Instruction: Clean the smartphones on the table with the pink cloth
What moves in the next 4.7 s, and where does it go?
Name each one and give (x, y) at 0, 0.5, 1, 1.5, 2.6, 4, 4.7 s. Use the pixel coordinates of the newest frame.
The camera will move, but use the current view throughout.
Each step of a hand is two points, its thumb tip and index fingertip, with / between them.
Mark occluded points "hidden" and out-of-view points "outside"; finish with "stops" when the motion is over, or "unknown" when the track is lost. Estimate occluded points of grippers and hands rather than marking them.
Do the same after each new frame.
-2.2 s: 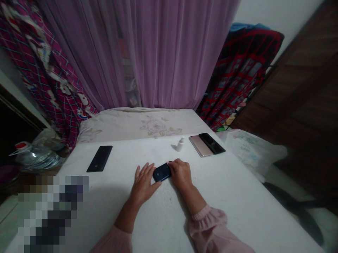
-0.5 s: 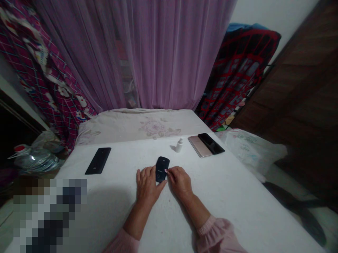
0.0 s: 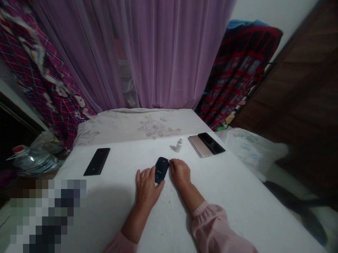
right hand: (171, 162)/(170, 163) (172, 162)/(170, 162) (167, 171)/(162, 167) (168, 168)/(163, 165) (163, 162)/(160, 162) (172, 164)/(166, 162) (172, 163)/(170, 162)

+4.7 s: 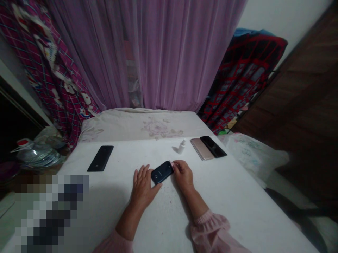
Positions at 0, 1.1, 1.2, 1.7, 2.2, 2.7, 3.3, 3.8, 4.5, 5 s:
pink cloth: (173, 165) (167, 162) (159, 168) (163, 166) (167, 164) (171, 162) (166, 164) (172, 167) (175, 167) (174, 164)
left hand: (157, 182)/(153, 171) (157, 182)/(154, 171) (157, 182)/(154, 171) (155, 182)/(154, 170) (155, 182)/(154, 170) (154, 181)/(154, 168) (155, 181)/(154, 168) (156, 182)/(155, 168) (159, 176)/(156, 169) (158, 174)/(156, 167)
right hand: (174, 164)/(172, 162) (164, 166)/(162, 166) (160, 169)/(158, 169) (162, 167)/(160, 168) (168, 164)/(167, 164) (171, 164)/(171, 165) (169, 166)/(166, 165) (173, 173)/(168, 168) (179, 170)/(174, 165) (177, 170)/(172, 162)

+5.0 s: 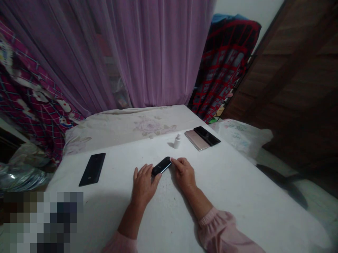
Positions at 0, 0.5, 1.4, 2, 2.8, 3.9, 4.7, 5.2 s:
small dark blue rounded smartphone: (162, 167) (164, 167) (165, 171) (164, 174) (160, 176) (159, 174) stops
pink cloth: (172, 160) (177, 159) (174, 161) (173, 174) (170, 157) (164, 164) (156, 168) (159, 172)
left hand: (158, 173)/(155, 167) (159, 176)/(155, 167) (160, 179)/(155, 166) (153, 174)/(153, 166) (158, 179)/(154, 165) (157, 183)/(151, 170) (158, 181)/(151, 169) (158, 184)/(153, 172)
right hand: (176, 166)/(169, 159) (180, 162)/(175, 157) (175, 162)/(172, 161) (176, 174)/(170, 173) (174, 158)/(169, 155) (169, 164)/(164, 163) (164, 174)/(155, 168) (161, 172)/(157, 170)

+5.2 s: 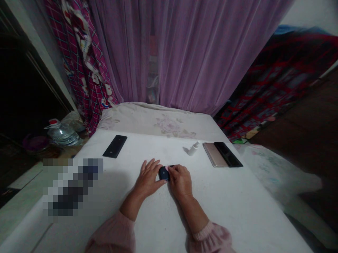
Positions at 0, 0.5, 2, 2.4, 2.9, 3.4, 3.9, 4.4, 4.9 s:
pink cloth: (168, 169) (168, 165) (178, 173) (179, 173) (181, 165) (184, 175) (184, 178) (179, 164) (179, 165)
right hand: (170, 171)/(167, 167) (170, 166)/(168, 166) (180, 175)/(177, 172) (180, 175)/(178, 173) (181, 162)/(179, 164) (185, 171)/(182, 173) (186, 174)/(183, 175) (178, 163)/(177, 164) (178, 164)/(177, 165)

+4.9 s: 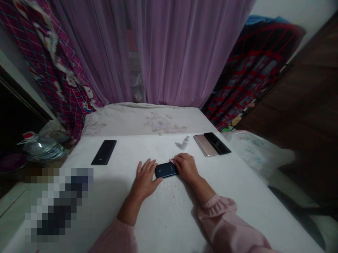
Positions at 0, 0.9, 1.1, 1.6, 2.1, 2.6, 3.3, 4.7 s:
pink cloth: (173, 161) (178, 168) (173, 162) (176, 172) (188, 172) (172, 158) (169, 157) (170, 161)
left hand: (160, 177)/(159, 165) (164, 182)/(156, 175) (166, 186)/(164, 178) (170, 184)/(168, 168) (168, 177)/(172, 163) (160, 175)/(158, 162) (159, 174)/(160, 162) (160, 175)/(161, 162)
right hand: (171, 160)/(171, 161) (180, 167)/(178, 168) (174, 161)/(172, 162) (177, 171)/(174, 172) (191, 167)/(186, 168) (174, 156)/(171, 156) (170, 157)/(167, 157) (171, 160)/(169, 159)

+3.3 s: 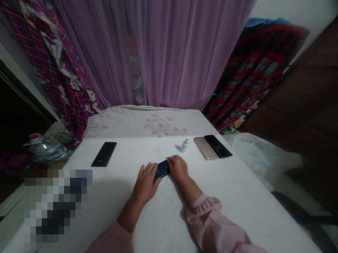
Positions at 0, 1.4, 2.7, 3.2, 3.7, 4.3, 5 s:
small dark blue rounded smartphone: (162, 169) (161, 170) (160, 169) (161, 169) (162, 171) (158, 168) (208, 163)
pink cloth: (168, 160) (169, 164) (164, 160) (170, 176) (183, 175) (179, 169) (189, 173)
left hand: (158, 177)/(159, 164) (159, 178)/(160, 165) (162, 182)/(163, 173) (163, 183)/(164, 172) (155, 169)/(165, 163) (157, 176)/(152, 166) (167, 178)/(166, 165)
right hand: (169, 160)/(166, 159) (170, 163)/(168, 162) (165, 158)/(162, 158) (171, 175)/(168, 174) (182, 169)/(180, 167) (179, 171)/(175, 166) (217, 163)/(217, 160)

